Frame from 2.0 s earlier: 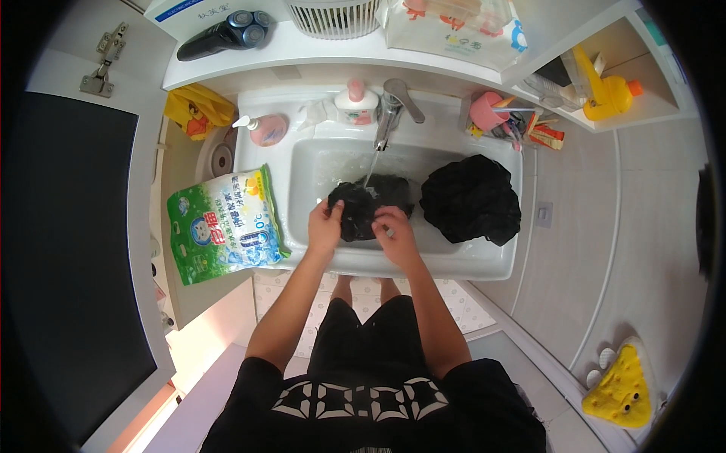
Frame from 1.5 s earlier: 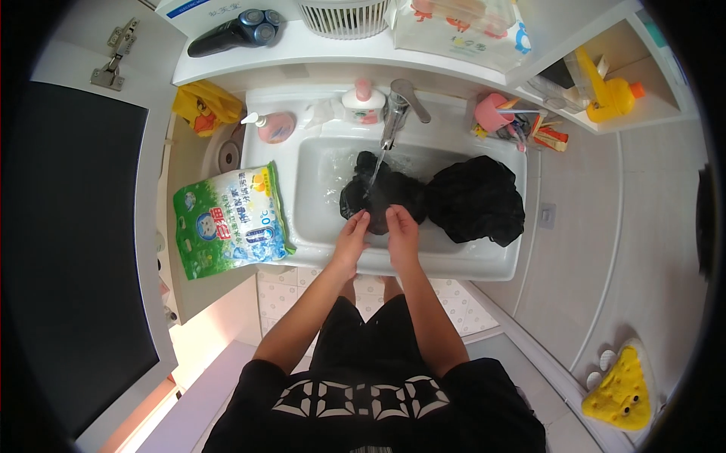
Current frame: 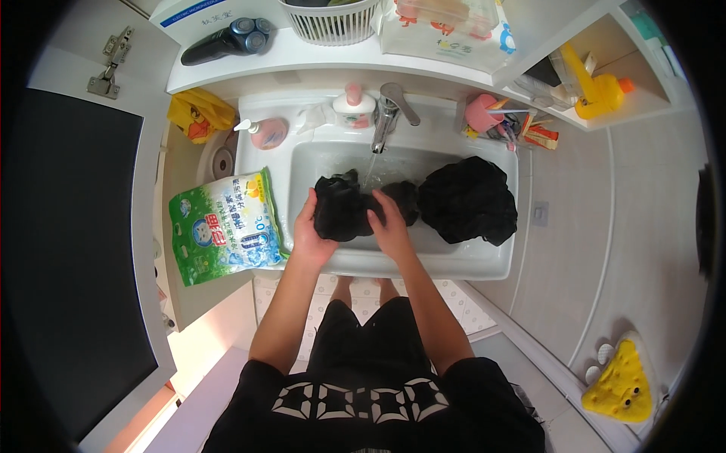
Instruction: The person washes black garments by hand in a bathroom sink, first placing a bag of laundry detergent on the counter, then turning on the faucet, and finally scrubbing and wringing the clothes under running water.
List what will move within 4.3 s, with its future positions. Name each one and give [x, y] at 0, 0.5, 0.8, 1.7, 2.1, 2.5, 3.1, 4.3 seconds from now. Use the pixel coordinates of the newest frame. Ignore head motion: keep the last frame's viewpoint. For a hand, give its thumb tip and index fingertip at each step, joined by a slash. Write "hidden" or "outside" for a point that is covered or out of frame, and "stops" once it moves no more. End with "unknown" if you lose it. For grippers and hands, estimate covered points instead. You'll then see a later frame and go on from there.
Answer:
black underwear: [356, 207] [347, 193] [359, 201] [359, 193] [368, 197] [367, 197] [364, 189] [353, 200]
left hand: [310, 190]/[337, 183] [294, 162]/[321, 152] [359, 231]/[347, 211] [360, 205]/[368, 209] [341, 214]/[337, 212] [333, 193]/[344, 208] [347, 209]/[353, 209] [359, 235]/[348, 196]
right hand: [370, 212]/[376, 189] [380, 222]/[392, 219] [390, 209]/[395, 216] [382, 212]/[386, 201] [418, 184]/[412, 189] [413, 186]/[410, 186] [366, 229]/[364, 223] [363, 202]/[358, 201]

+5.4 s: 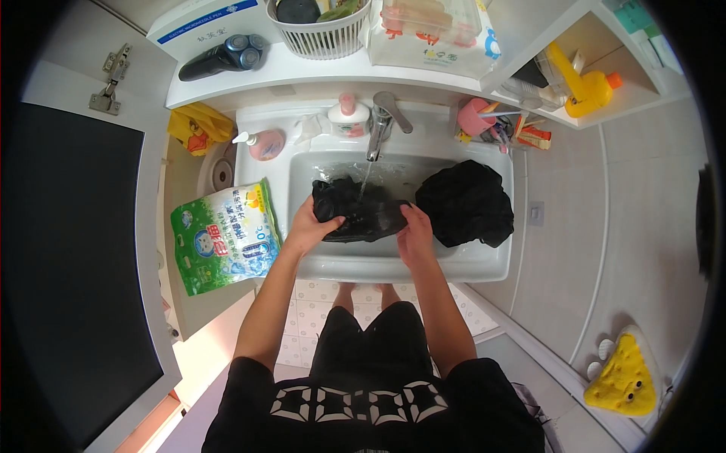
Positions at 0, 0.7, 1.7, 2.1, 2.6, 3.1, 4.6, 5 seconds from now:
black underwear: [357, 213] [371, 207] [356, 222] [368, 207] [355, 213] [375, 220] [355, 211] [355, 186]
left hand: [342, 219]/[338, 198] [357, 229]/[355, 214] [318, 222]/[309, 220] [363, 216]/[356, 210] [317, 191]/[345, 186] [342, 225]/[329, 186] [301, 195]/[301, 195] [239, 161]/[258, 166]
right hand: [404, 207]/[398, 203] [399, 177]/[388, 181] [405, 200]/[393, 197] [387, 178]/[382, 173] [386, 222]/[395, 210] [402, 213]/[388, 199] [417, 188]/[413, 182] [482, 154]/[470, 144]

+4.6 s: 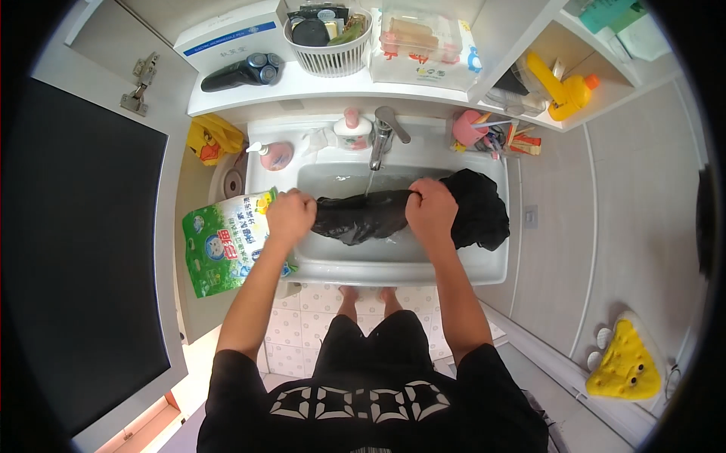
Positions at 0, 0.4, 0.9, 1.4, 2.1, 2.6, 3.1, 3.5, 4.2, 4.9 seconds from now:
black underwear: [361, 215] [359, 186] [365, 199] [364, 197] [363, 201] [366, 205] [364, 202] [372, 204] [335, 184] [335, 184]
black drawstring shorts: [475, 211] [475, 211] [475, 211] [475, 211] [475, 211] [475, 211] [475, 211] [475, 211] [441, 205] [356, 197]
left hand: [310, 201]/[310, 202] [260, 163]/[276, 168] [322, 196]/[323, 182] [358, 225]/[359, 223] [353, 220]/[359, 229] [321, 209]/[334, 210] [349, 213]/[343, 205] [345, 208]/[343, 206] [390, 234]/[382, 215] [354, 192]/[349, 189]
right hand: [417, 193]/[413, 188] [470, 155]/[458, 146] [406, 189]/[400, 188] [367, 219]/[370, 202] [360, 225]/[362, 226] [415, 196]/[414, 195] [368, 232]/[370, 227] [414, 204]/[414, 203] [446, 220]/[456, 206] [366, 184]/[363, 190]

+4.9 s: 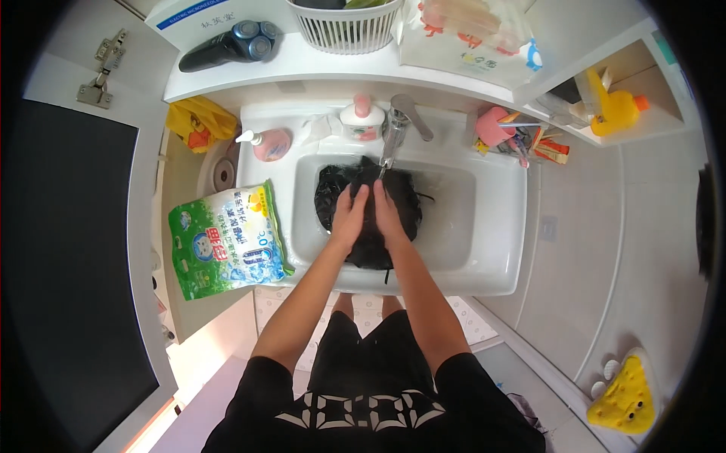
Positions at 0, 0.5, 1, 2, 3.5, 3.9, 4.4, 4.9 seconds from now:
black drawstring shorts: [379, 215] [387, 215] [389, 213] [411, 206] [389, 218] [387, 214] [399, 212] [408, 213]
left hand: [365, 188]/[359, 183] [380, 197]/[371, 192] [380, 176]/[372, 187] [406, 208]/[401, 213] [355, 202]/[340, 186] [365, 179]/[364, 195] [370, 183]/[366, 186] [354, 180]/[370, 184]
right hand: [379, 179]/[374, 183] [397, 195]/[395, 199] [384, 193]/[373, 191] [382, 198]/[378, 201] [370, 192]/[369, 199] [373, 194]/[361, 202] [385, 197]/[377, 205] [417, 189]/[398, 182]

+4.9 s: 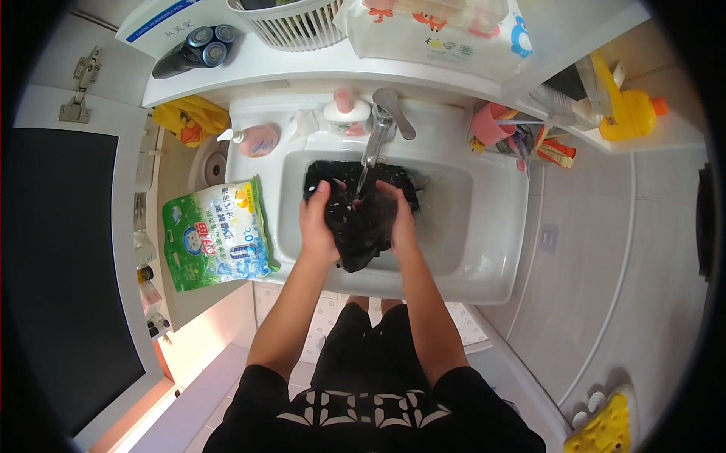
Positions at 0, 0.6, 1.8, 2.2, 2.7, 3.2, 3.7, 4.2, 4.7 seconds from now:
black drawstring shorts: [362, 223] [327, 230] [330, 230] [340, 226] [337, 227] [340, 226] [349, 222] [338, 224] [340, 228]
left hand: [322, 183]/[341, 186] [247, 192]/[265, 184] [348, 192]/[348, 200] [326, 187]/[334, 186] [353, 176]/[343, 187] [348, 187]/[345, 201] [337, 184]/[321, 167] [367, 213]/[360, 195] [324, 194]/[335, 192]
right hand: [397, 189]/[379, 181] [395, 196]/[381, 192] [349, 220]/[363, 188] [378, 199]/[373, 191] [366, 194]/[355, 198] [361, 190]/[356, 200] [390, 183]/[384, 184] [376, 176]/[371, 181] [325, 206]/[322, 180]

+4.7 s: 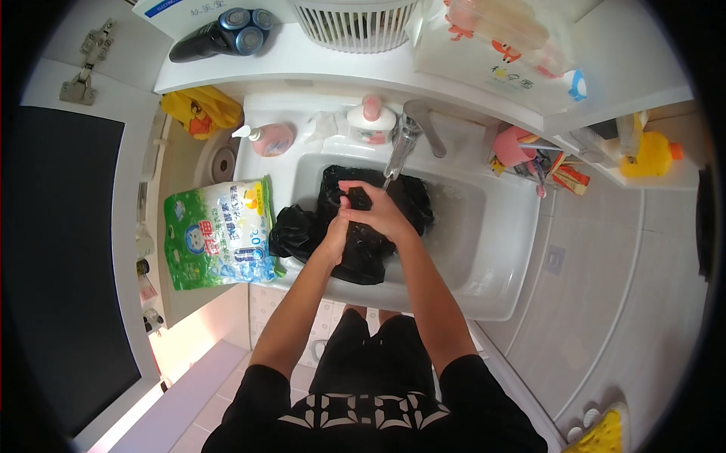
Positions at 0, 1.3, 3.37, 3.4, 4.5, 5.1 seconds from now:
black drawstring shorts: [356, 237] [360, 239] [395, 229] [394, 229] [395, 232] [390, 228]
left hand: [342, 201]/[351, 199] [394, 235]/[388, 221] [340, 205]/[342, 186] [339, 201]/[339, 183] [342, 223]/[351, 214] [339, 222]/[333, 207]
right hand: [345, 213]/[343, 186] [355, 200]/[367, 202] [369, 216]/[386, 189] [369, 217]/[386, 190] [390, 206]/[398, 192] [451, 193]/[458, 185]

